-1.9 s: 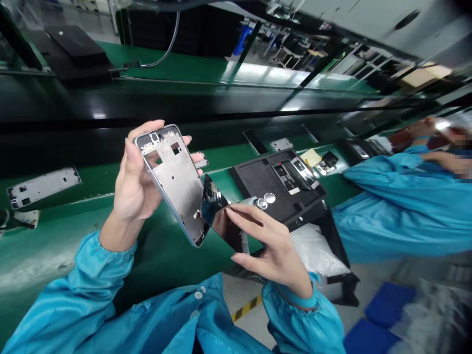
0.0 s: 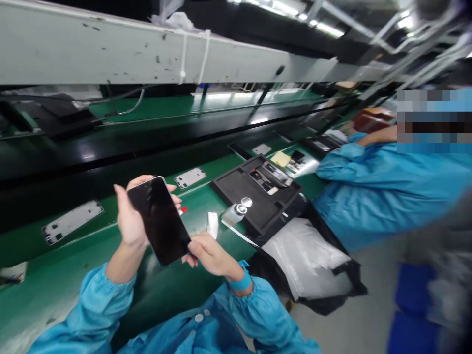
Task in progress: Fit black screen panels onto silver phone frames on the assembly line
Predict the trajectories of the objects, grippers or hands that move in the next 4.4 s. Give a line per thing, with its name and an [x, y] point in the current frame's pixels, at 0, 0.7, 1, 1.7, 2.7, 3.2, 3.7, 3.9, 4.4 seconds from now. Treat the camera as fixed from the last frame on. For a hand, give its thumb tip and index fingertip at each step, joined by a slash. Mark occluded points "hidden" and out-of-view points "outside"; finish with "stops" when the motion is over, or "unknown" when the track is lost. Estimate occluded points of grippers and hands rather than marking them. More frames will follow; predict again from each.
silver phone frame: [160, 220] [150, 206] [155, 208] [204, 251] [205, 177] [214, 159] stops
black screen panel: [160, 220] [150, 206] [155, 208] [204, 251] [205, 177] [214, 159] stops
silver phone frame: [261, 149] [261, 149] [261, 149] [261, 149] [261, 149] [261, 149] [261, 149] [261, 149] [306, 121]
right hand: [185, 241]/[186, 266] [146, 245]/[161, 254] [178, 220]/[181, 244] [223, 201]/[208, 223] [214, 203]/[199, 219] [270, 182]/[265, 180] [264, 188]/[263, 182] [262, 190]/[261, 183] [259, 193]/[260, 186]

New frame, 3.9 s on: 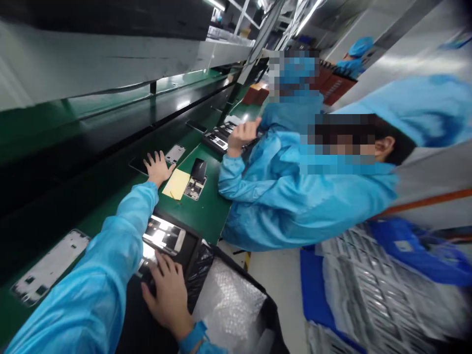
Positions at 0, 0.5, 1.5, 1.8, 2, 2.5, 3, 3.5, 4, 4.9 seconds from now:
silver phone frame: [174, 155] [172, 154] outside outside outside outside outside hidden hidden hidden
black screen panel: [150, 260] [150, 260] [119, 301] [103, 323] outside hidden hidden hidden hidden hidden
left hand: [174, 165]/[161, 153] [175, 154]/[166, 146] unknown

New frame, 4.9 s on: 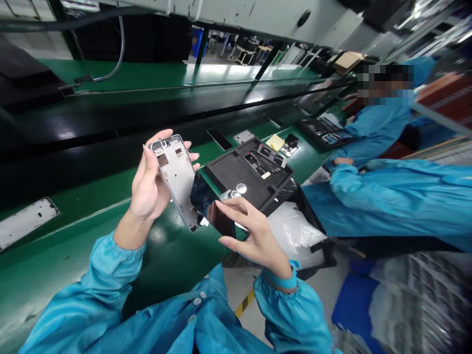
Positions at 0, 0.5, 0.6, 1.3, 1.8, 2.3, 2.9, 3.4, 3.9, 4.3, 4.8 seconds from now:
silver phone frame: [179, 183] [187, 187] [185, 186] [204, 222] [176, 186] [178, 184] [164, 156] hidden hidden hidden [204, 147]
black screen panel: [212, 206] [192, 183] [190, 182] [203, 223] [176, 186] [178, 184] [164, 156] hidden hidden hidden [204, 147]
silver phone frame: [244, 137] [244, 137] [244, 137] [244, 137] [244, 137] [244, 137] [244, 137] [244, 137] [244, 137] [303, 95] [184, 182]
black screen panel: hidden hidden hidden hidden hidden hidden [262, 160] [262, 160] [262, 160] [258, 160] [273, 155]
left hand: [149, 139]/[173, 135] [194, 165]/[187, 150] [186, 158]/[187, 146] [200, 168]/[226, 180] [148, 133]/[169, 142] [144, 140]/[164, 145] [146, 126]/[158, 130] [227, 110]/[220, 105] [273, 131]/[264, 118] [275, 103]/[264, 85] [170, 144]/[202, 151]
right hand: [215, 237]/[212, 202] [183, 215]/[187, 180] [178, 215]/[184, 182] [238, 177]/[223, 211] [207, 206]/[197, 232] [192, 215]/[189, 236] [236, 182]/[233, 178] [258, 169]/[259, 165] [250, 176]/[254, 170] [254, 175]/[262, 170] [264, 158]/[264, 163]

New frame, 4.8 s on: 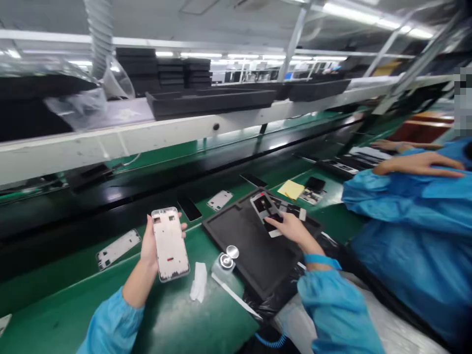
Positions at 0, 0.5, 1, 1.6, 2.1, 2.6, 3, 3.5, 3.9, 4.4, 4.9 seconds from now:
silver phone frame: [170, 244] [175, 275] [162, 229] [165, 275] [157, 291] [153, 246] [140, 247] [156, 264] [154, 250] [160, 308] [145, 261]
black screen panel: [268, 213] [156, 237] [133, 214] [150, 221] [198, 256] [167, 275] [153, 249] [148, 251] [146, 252] [153, 311] [140, 263]
left hand: [152, 212]/[180, 215] [137, 271]/[167, 241] [112, 250]/[135, 224] [81, 242]/[138, 230] [50, 249]/[99, 230] [66, 235]/[99, 217] [65, 238]/[90, 224] [86, 258]/[106, 233] [93, 245]/[116, 227] [109, 261]/[144, 256] [65, 236]/[99, 231]
right hand: [261, 216]/[265, 222] [163, 247]/[164, 228] [161, 231]/[166, 238] [168, 241]/[157, 247] [176, 295]/[170, 263] [147, 322]/[145, 274] [120, 314]/[127, 258] [111, 301]/[126, 249] [117, 291]/[128, 255] [133, 263]/[148, 291] [128, 302]/[137, 337]

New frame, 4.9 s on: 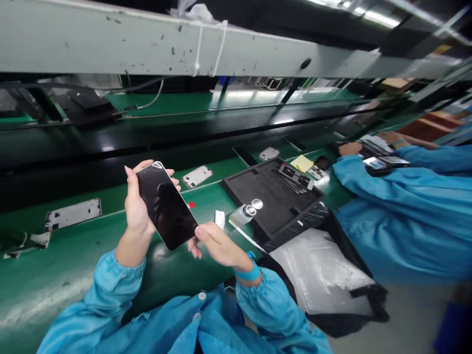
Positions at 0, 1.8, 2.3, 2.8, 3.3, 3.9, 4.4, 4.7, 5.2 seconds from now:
silver phone frame: [167, 206] [265, 147] stops
black screen panel: [167, 206] [265, 147] stops
silver phone frame: [269, 154] [269, 154] [269, 154] [269, 154] [269, 154] [279, 132] [200, 179] [207, 211] [219, 193]
black screen panel: hidden [301, 169] [301, 169] [301, 169] [301, 169] [305, 171] [314, 169] [260, 164] [242, 170]
left hand: [125, 162]/[152, 164] [246, 136]/[239, 132] unknown
right hand: [194, 226]/[190, 252] [301, 177]/[308, 172] [299, 177]/[305, 173] [300, 176]/[307, 172] [299, 180]/[305, 178] [297, 181]/[310, 179] [321, 174]/[299, 190] [277, 185]/[265, 176] [258, 157]/[249, 166]

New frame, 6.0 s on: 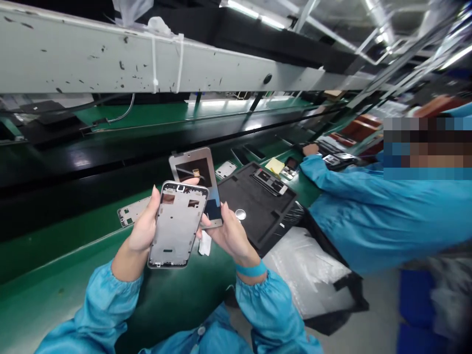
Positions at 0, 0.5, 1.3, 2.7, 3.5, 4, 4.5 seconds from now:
silver phone frame: [177, 225] [174, 210] [189, 213] [186, 218] [165, 204] [216, 149] [214, 159]
black screen panel: [198, 179] [237, 208] [204, 217] [188, 219] [166, 204] [216, 149] [214, 159]
left hand: [157, 182]/[196, 178] [142, 174]/[175, 161] [180, 191]/[179, 173] [167, 172]/[183, 179] [117, 181]/[149, 174] [218, 122]/[212, 126] [219, 147]/[212, 144]
right hand: [225, 200]/[189, 204] [233, 259]/[223, 218] [206, 258]/[205, 212] [216, 220]/[197, 229] [184, 247]/[177, 259] [278, 202]/[256, 205] [255, 203]/[253, 207]

